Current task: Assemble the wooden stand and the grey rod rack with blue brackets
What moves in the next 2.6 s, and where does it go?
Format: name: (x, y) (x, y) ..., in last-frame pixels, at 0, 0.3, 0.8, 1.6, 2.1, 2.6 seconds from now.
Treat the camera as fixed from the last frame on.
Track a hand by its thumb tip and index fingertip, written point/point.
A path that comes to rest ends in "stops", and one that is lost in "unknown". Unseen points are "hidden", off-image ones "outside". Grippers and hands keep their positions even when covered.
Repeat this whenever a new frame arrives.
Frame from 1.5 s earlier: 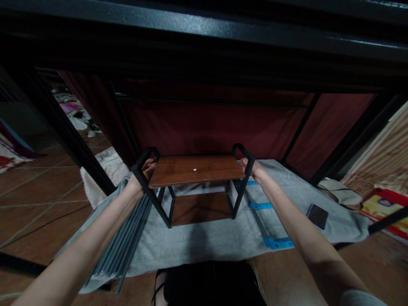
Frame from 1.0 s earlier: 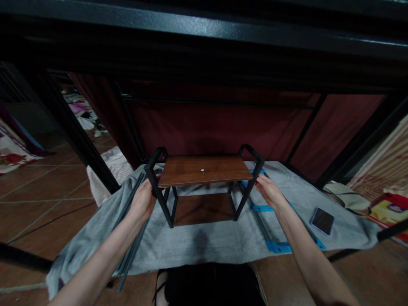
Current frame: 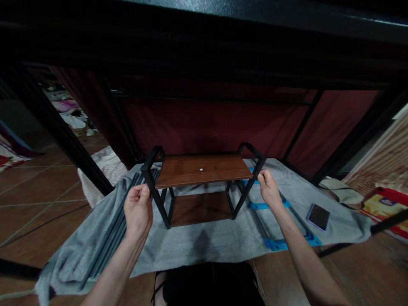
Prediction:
left hand: (149, 186)/(147, 188) (145, 188)/(142, 188) (144, 188)/(142, 187) (138, 184)/(139, 183) (133, 168)/(141, 169) (125, 169)/(139, 172)
right hand: (258, 174)/(258, 179) (256, 174)/(257, 181) (256, 174)/(254, 178) (261, 171)/(255, 171) (259, 168)/(251, 166) (252, 173)/(246, 170)

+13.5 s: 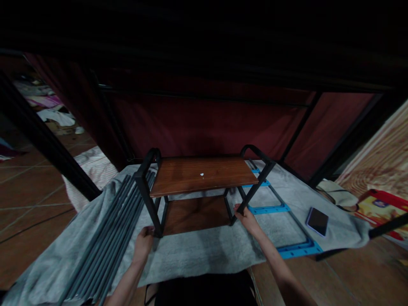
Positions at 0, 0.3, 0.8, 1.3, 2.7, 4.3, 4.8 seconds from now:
wooden stand with black frame: (201, 184) (195, 184) (193, 185) (193, 184) (198, 186) (248, 190) hidden
left hand: (152, 232)/(153, 230) (156, 224)/(157, 212) (159, 218)/(156, 214) (146, 223)/(138, 204) (128, 164)/(140, 161) unknown
right hand: (236, 213)/(235, 209) (234, 212)/(233, 211) (233, 213)/(232, 207) (244, 216)/(240, 196) (258, 152)/(247, 157) outside/(394, 138) unknown

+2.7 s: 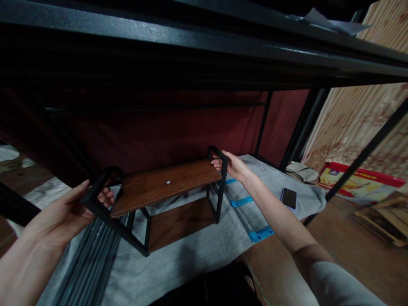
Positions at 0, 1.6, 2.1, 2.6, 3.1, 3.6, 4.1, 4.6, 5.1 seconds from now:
wooden stand with black frame: (172, 194) (216, 187) outside (362, 267) (320, 242) (313, 238) stops
right hand: (223, 151)/(214, 157) (317, 117)/(298, 125) unknown

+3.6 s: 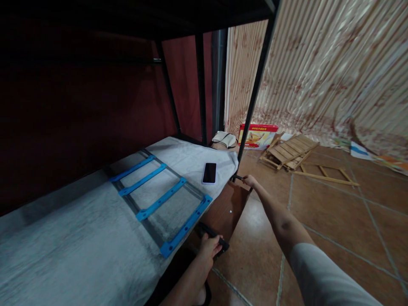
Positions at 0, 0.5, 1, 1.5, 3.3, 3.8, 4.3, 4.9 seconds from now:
wooden stand with black frame: (228, 212) (228, 214) (227, 216) (227, 217) (219, 229) stops
grey side frame with blue brackets: (159, 194) (159, 194) (159, 194) (159, 194) (159, 194) (159, 194) (155, 191) (140, 194)
left hand: (220, 236)/(216, 233) (219, 240)/(215, 238) (217, 240)/(213, 240) (216, 243)/(212, 241) outside outside outside outside
right hand: (242, 181)/(243, 184) (243, 182)/(242, 181) (245, 186)/(248, 178) (247, 188)/(252, 179) outside (144, 259)/(145, 242) (154, 238)/(156, 232) (133, 240)/(135, 232)

